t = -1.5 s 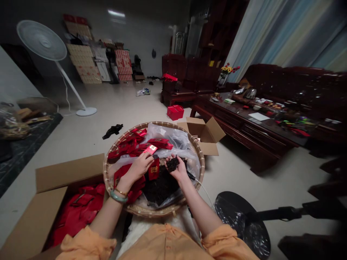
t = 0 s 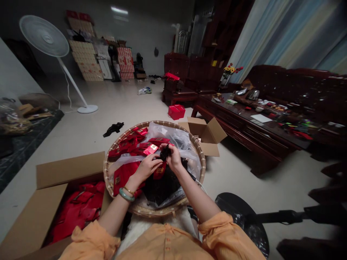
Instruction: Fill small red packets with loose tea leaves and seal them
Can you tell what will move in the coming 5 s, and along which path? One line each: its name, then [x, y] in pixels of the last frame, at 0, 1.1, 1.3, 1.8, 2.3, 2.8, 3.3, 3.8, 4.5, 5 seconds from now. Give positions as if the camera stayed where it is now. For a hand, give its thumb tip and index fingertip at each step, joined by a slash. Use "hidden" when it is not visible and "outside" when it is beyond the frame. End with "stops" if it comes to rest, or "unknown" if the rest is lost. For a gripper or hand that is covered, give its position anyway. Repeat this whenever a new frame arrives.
left hand: [161, 164]/[163, 162] [158, 164]/[159, 164] [158, 165]/[159, 165] [157, 167]/[157, 167] [161, 171]/[157, 172] [158, 165]/[159, 160] [162, 170]/[161, 164] [163, 173]/[161, 162] [164, 174]/[163, 164] [165, 175]/[164, 164]
right hand: [169, 147]/[164, 145] [170, 159]/[168, 155] [165, 162]/[160, 158] [167, 162]/[162, 161] [166, 166]/[164, 167] [165, 164]/[164, 165] [168, 158]/[162, 155] [162, 162]/[159, 161] [161, 164]/[163, 167] [161, 157]/[165, 162]

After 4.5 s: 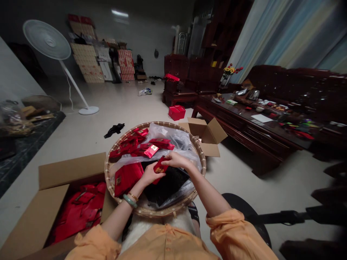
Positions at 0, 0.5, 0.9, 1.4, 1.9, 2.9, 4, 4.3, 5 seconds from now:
red foil tea packet with gold label: [159, 169] [159, 172] [159, 172] [159, 174] [159, 173] [159, 178] [161, 176] [161, 173] [161, 171]
left hand: [165, 175]/[164, 164] [165, 175]/[165, 164] [166, 175]/[164, 164] [160, 160]/[164, 162] [161, 160]/[162, 161] [162, 161]/[162, 163] [161, 163]/[169, 174] [161, 162]/[167, 167] [157, 162]/[163, 165]
right hand: [162, 164]/[164, 167] [161, 157]/[166, 163] [161, 159]/[167, 163] [160, 159]/[162, 159] [161, 158]/[164, 161] [163, 161]/[164, 163] unknown

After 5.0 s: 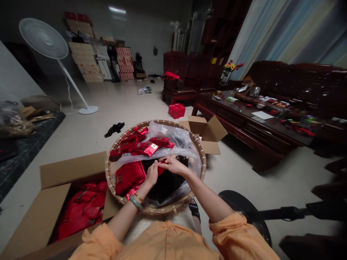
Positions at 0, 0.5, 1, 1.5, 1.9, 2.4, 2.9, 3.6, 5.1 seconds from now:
red foil tea packet with gold label: [160, 169] [161, 169] [161, 174] [162, 178] [162, 175] [164, 177] [163, 173] [164, 170] [160, 172]
left hand: [157, 161]/[163, 163] [159, 162]/[161, 159] [158, 162]/[165, 165] [162, 161]/[169, 167] [161, 160]/[164, 161] [162, 161]/[163, 163] [163, 163]/[162, 164] [161, 162]/[161, 164] [164, 167]/[164, 162]

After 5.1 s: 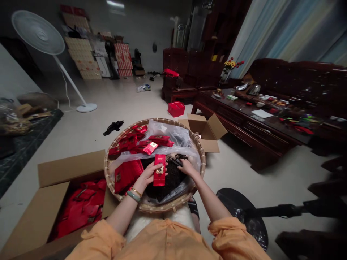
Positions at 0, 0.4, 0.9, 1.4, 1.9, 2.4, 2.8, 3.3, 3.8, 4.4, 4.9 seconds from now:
red foil tea packet with gold label: [159, 170] [161, 172] [161, 178] [160, 175] [159, 175] [158, 176] stops
black corded handheld heat sealer: [178, 163] [176, 158] [167, 160] [166, 158] [168, 156] [166, 159] stops
left hand: [163, 165]/[164, 161] [165, 170]/[167, 165] [167, 172]/[169, 169] [158, 159]/[169, 169] stops
right hand: [178, 168]/[178, 160] [177, 166]/[174, 156] [168, 165]/[165, 160] [167, 162]/[164, 158] [170, 161]/[166, 156] [167, 163]/[165, 159] stops

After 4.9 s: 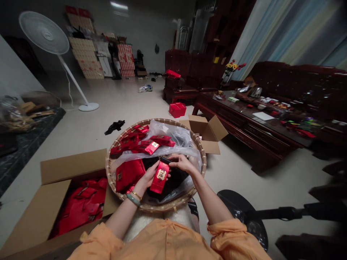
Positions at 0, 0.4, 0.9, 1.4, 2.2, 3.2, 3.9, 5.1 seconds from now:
red foil tea packet with gold label: [160, 177] [159, 178] [159, 177] [159, 169] hidden hidden hidden hidden
black corded handheld heat sealer: [167, 160] [167, 160] [177, 161] [181, 162] [180, 162] [180, 164] [187, 167] [187, 167]
left hand: [160, 161]/[169, 168] [162, 161]/[168, 167] [163, 162]/[165, 162] [155, 153]/[156, 154] [149, 165]/[150, 164] [131, 172]/[128, 166] [178, 179]/[177, 191] [127, 189]/[124, 176]
right hand: [169, 165]/[167, 161] [168, 165]/[166, 160] [178, 168]/[175, 159] [182, 168]/[182, 161] [179, 165]/[179, 160] [179, 168]/[178, 164] [189, 190]/[181, 176] [190, 180]/[185, 184]

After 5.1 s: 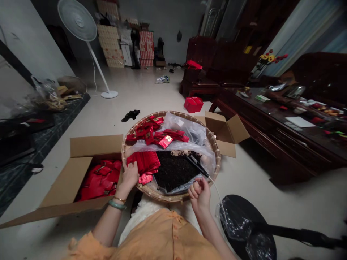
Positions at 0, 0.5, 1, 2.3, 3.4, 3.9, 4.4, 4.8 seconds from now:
red foil tea packet with gold label: [143, 161] [143, 161] [145, 160] [182, 165] [172, 161] [176, 165] [179, 168] [176, 168]
left hand: [138, 174]/[136, 162] [140, 175]/[142, 163] [141, 171]/[142, 163] [176, 172]/[173, 166] [184, 176]/[187, 171] [167, 151]/[170, 150] [174, 171]/[182, 161] [171, 172]/[178, 162]
right hand: [202, 178]/[196, 181] [186, 184]/[191, 174] [185, 183]/[187, 175] [179, 179]/[175, 170] [186, 167]/[177, 170] [188, 165]/[179, 162] [189, 158]/[177, 163] [184, 156]/[173, 164]

